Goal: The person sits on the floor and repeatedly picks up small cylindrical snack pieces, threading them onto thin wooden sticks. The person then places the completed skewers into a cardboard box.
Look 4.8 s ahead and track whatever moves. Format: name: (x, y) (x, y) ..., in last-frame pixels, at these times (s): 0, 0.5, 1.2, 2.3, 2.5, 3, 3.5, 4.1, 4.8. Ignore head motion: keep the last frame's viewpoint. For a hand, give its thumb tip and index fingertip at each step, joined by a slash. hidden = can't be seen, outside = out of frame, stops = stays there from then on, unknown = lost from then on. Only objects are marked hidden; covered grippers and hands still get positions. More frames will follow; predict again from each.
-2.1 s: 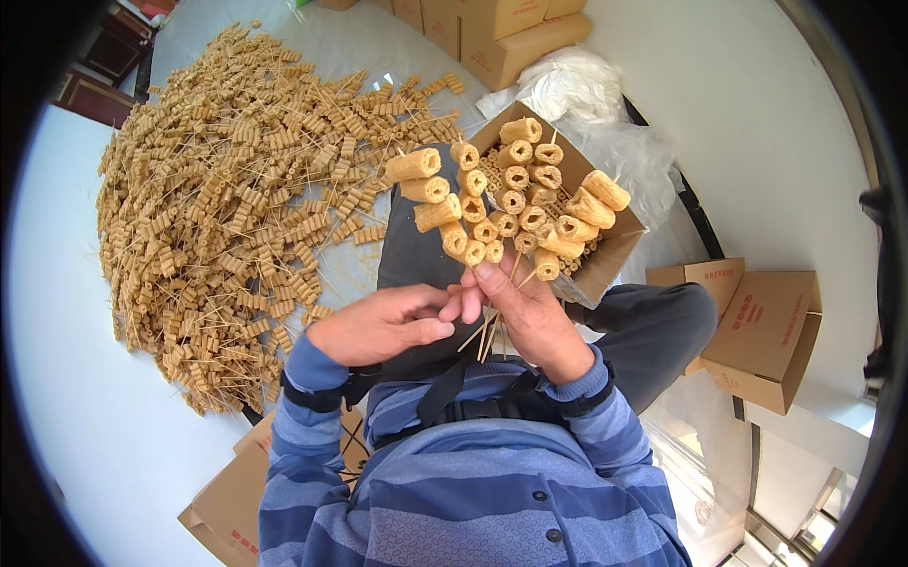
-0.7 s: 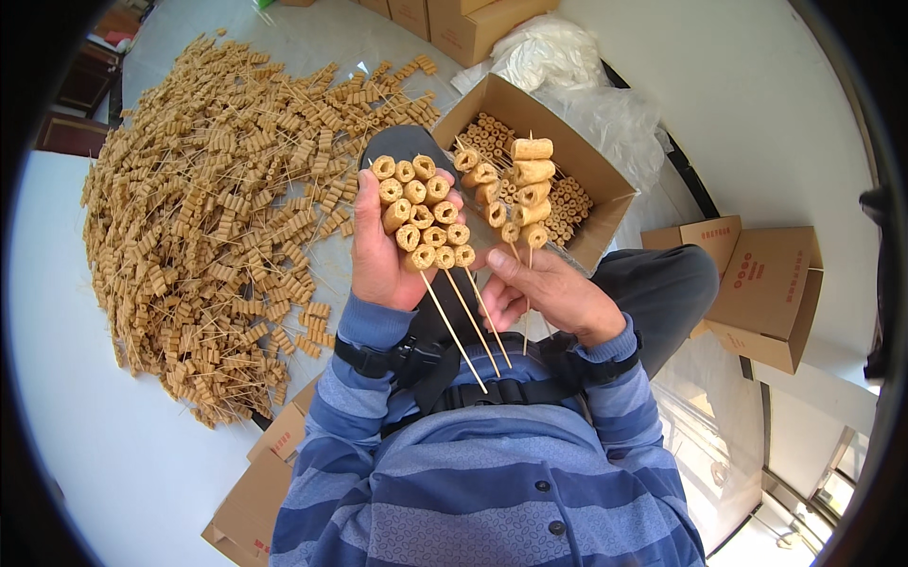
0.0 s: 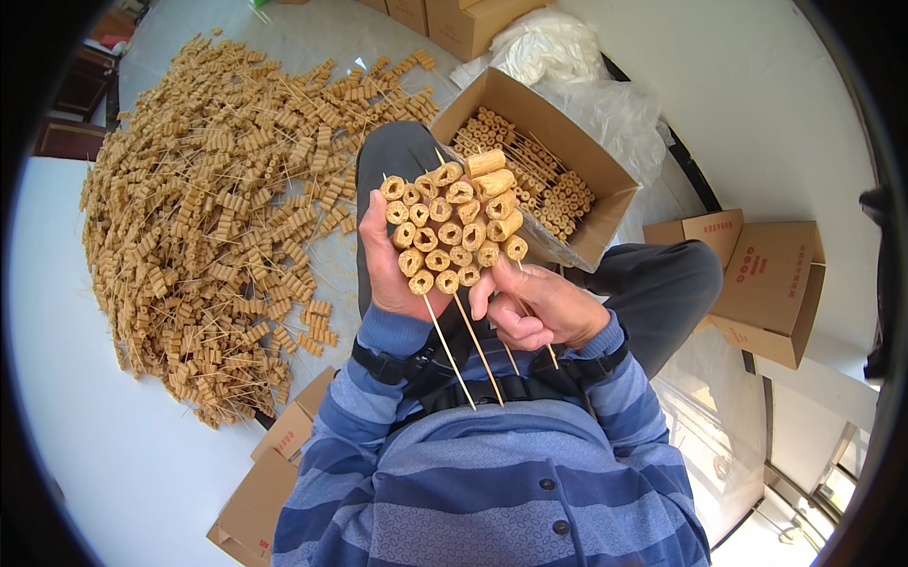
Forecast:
bunch of snack roll skewers: (451, 221) (421, 223) (433, 229) (424, 201) (423, 198) (572, 113) (551, 175) (538, 176) hidden
left hand: (368, 192)/(450, 172) (349, 201)/(425, 179) (360, 206)/(429, 184) (396, 219)/(446, 176) (407, 224)/(442, 180) (559, 144)/(574, 76) (527, 180)/(570, 158) (523, 184)/(550, 165) (523, 167)/(529, 130)
right hand: (500, 256)/(478, 315) (515, 247)/(510, 264) (485, 258)/(493, 256) (422, 256)/(447, 179) (428, 252)/(451, 180) (523, 255)/(538, 218) (515, 284)/(516, 257) (510, 296)/(512, 271) (506, 287)/(507, 269)

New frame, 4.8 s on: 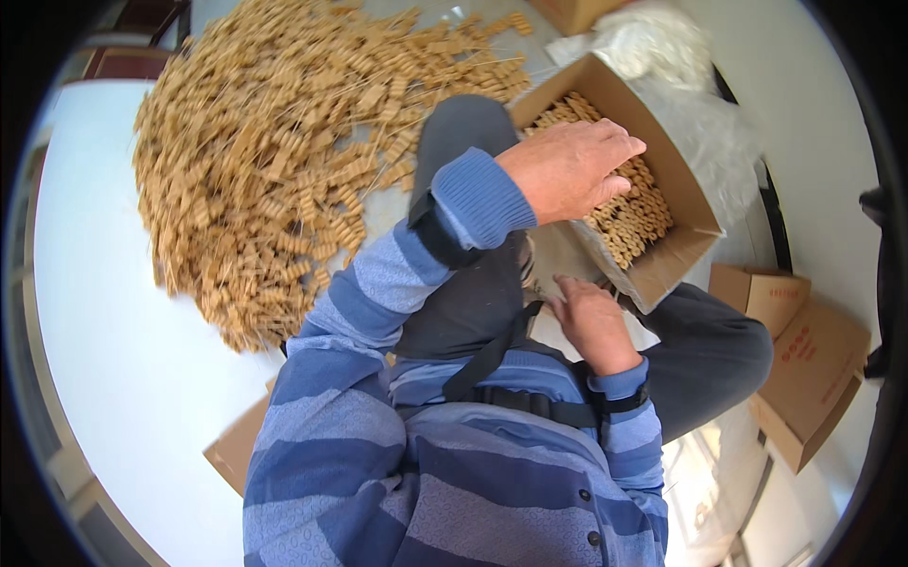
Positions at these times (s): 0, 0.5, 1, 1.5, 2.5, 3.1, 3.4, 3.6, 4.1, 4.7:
bunch of snack roll skewers: hidden (362, 273) (362, 273) (362, 273) (362, 273) (420, 244) (417, 237) (374, 223) (299, 205) (318, 155)
left hand: (604, 184)/(621, 143) (344, 294)/(345, 291) (353, 273)/(341, 289) (354, 284)/(341, 301) (406, 277)/(398, 259) (402, 275)/(394, 265) (412, 280)/(412, 281) (395, 277)/(402, 280) (377, 286)/(400, 287) (372, 247)/(367, 235)
right hand: (553, 302)/(560, 282) (549, 284)/(552, 269) (547, 262)/(554, 256) (554, 267)/(552, 257) (554, 279)/(554, 266) (551, 279)/(555, 267) (547, 261)/(549, 251) (491, 230)/(492, 218) (345, 277)/(359, 279) (434, 186)/(408, 206)

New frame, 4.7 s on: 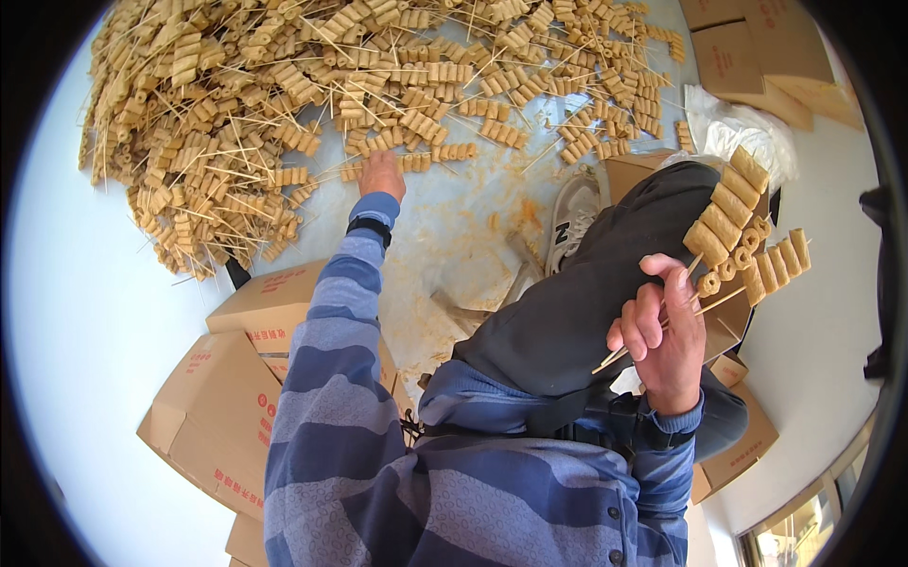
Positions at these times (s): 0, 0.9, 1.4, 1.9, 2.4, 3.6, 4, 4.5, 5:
bunch of snack roll skewers: (741, 238) (741, 316) (728, 367) (701, 324) (717, 361) (714, 340) (716, 353) (726, 341) (751, 318)
left hand: (395, 173)/(394, 156) (664, 314)/(676, 241) (725, 376)/(733, 323) (717, 348)/(727, 289) (719, 368)/(738, 324) (733, 371)/(746, 301) (720, 368)/(746, 306) (729, 379)/(746, 285) (753, 357)/(752, 252)
right hand: (689, 269)/(644, 260) (699, 349)/(669, 364) (694, 401)/(664, 417) (687, 383)/(654, 381) (711, 392)/(686, 390) (664, 413)/(656, 396) (666, 426)/(663, 387) (676, 398)/(756, 315) (716, 345)/(759, 291)

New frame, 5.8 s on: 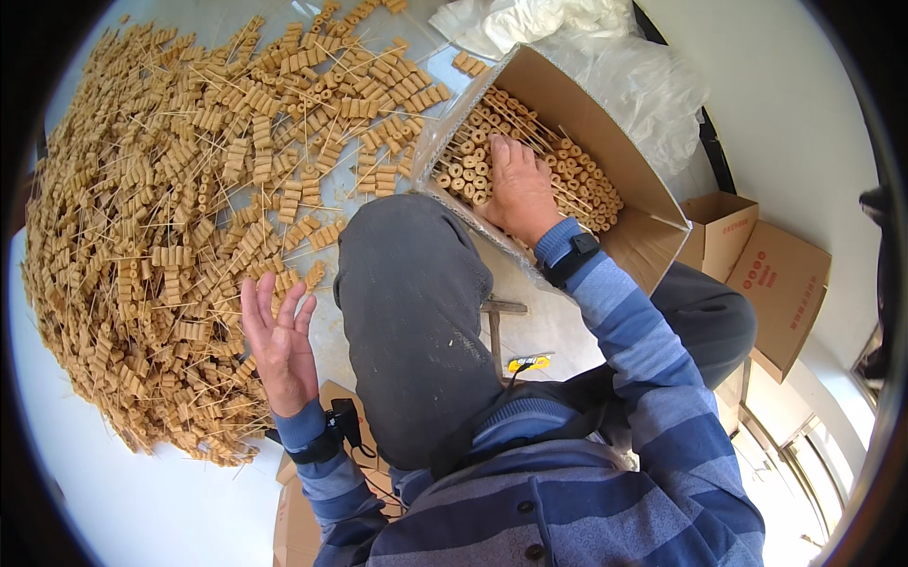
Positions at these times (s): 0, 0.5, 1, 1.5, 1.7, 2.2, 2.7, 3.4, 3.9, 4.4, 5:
bunch of snack roll skewers: hidden hidden hidden hidden hidden (243, 301) (242, 288) (193, 321) (333, 373) (277, 298) (284, 273)
left hand: (276, 330)/(248, 276) (312, 314)/(275, 271) (334, 317)/(322, 288) (338, 305)/(331, 292) (324, 308)/(311, 304) (255, 312)/(261, 309) (255, 274)/(267, 277) (206, 341)/(219, 323) (301, 429)/(324, 405) (385, 404)/(411, 384) (277, 329)/(271, 324)
right hand: (483, 202)/(496, 136) (475, 202)/(484, 139) (469, 168)/(489, 135) (496, 158)/(494, 133) (500, 152)/(499, 133) (513, 135)/(509, 129) (532, 126)/(539, 118) (361, 411)/(340, 368) (317, 411)/(297, 397) (323, 374)/(314, 360) (323, 326)/(315, 338)

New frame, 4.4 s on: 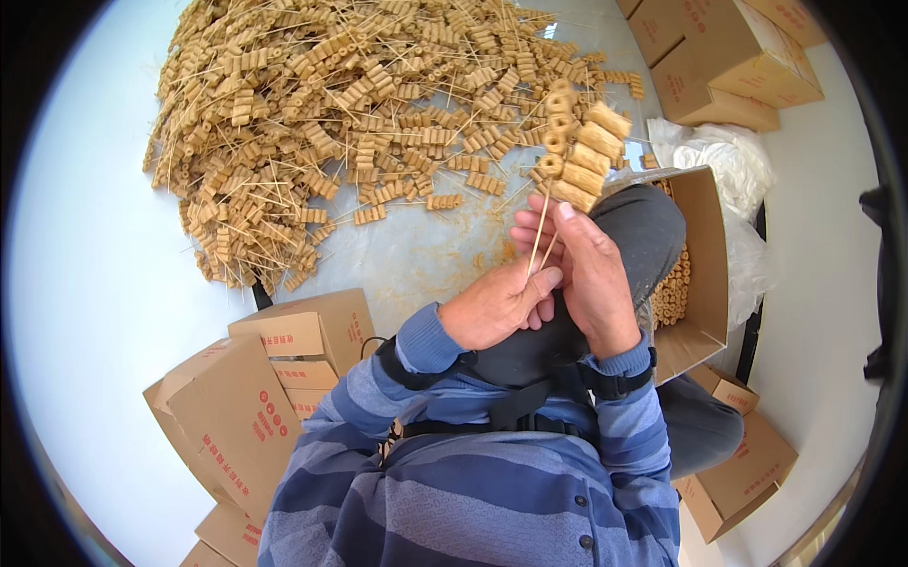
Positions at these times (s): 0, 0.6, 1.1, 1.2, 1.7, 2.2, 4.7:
bunch of snack roll skewers: (577, 147) (592, 143) (564, 143) (557, 141) (531, 139) (517, 134) (626, 271)
left hand: (554, 272)/(562, 284) (384, 207)/(377, 201) (409, 216)/(411, 203) (409, 212)/(411, 201) (349, 230)/(348, 213) (382, 256)/(375, 252) (598, 367)/(589, 378)
right hand: (564, 206)/(528, 206) (575, 188)/(547, 193) (556, 191)/(525, 195) (550, 190)/(520, 195) (528, 189)/(500, 198) (509, 186)/(486, 198) (618, 342)/(590, 340)

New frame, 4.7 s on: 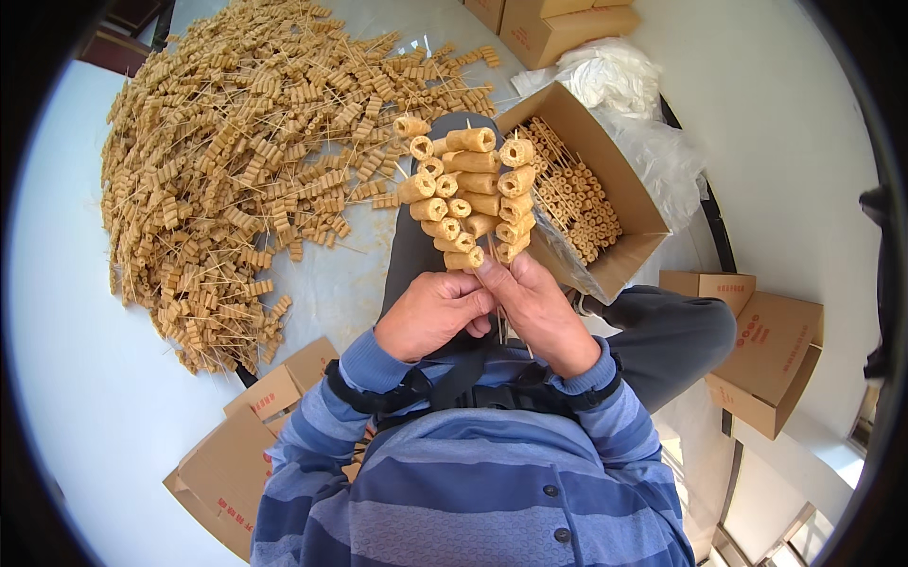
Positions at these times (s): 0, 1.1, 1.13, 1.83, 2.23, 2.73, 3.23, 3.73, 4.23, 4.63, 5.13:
bunch of snack roll skewers: (468, 194) (492, 203) (492, 203) (482, 214) (477, 223) (481, 214) (478, 218) (417, 202) (472, 211) (469, 221) (463, 210)
left hand: (496, 295)/(498, 311) (454, 236)/(460, 200) (453, 236)/(459, 199) (405, 193)/(442, 159) (405, 178)/(464, 166) (411, 175)/(459, 164) (410, 176)/(457, 171) (274, 142)/(319, 124) (388, 182)/(463, 152) (384, 182)/(482, 157) (394, 175)/(467, 156)
right hand: (485, 256)/(465, 269) (496, 271)/(490, 279) (497, 270)/(490, 279) (509, 286)/(491, 305) (506, 281)/(493, 280) (514, 269)/(495, 277) (509, 275)/(497, 309) (534, 285)/(522, 324) (529, 267)/(512, 305) (514, 279)/(498, 314) (536, 246)/(541, 251)

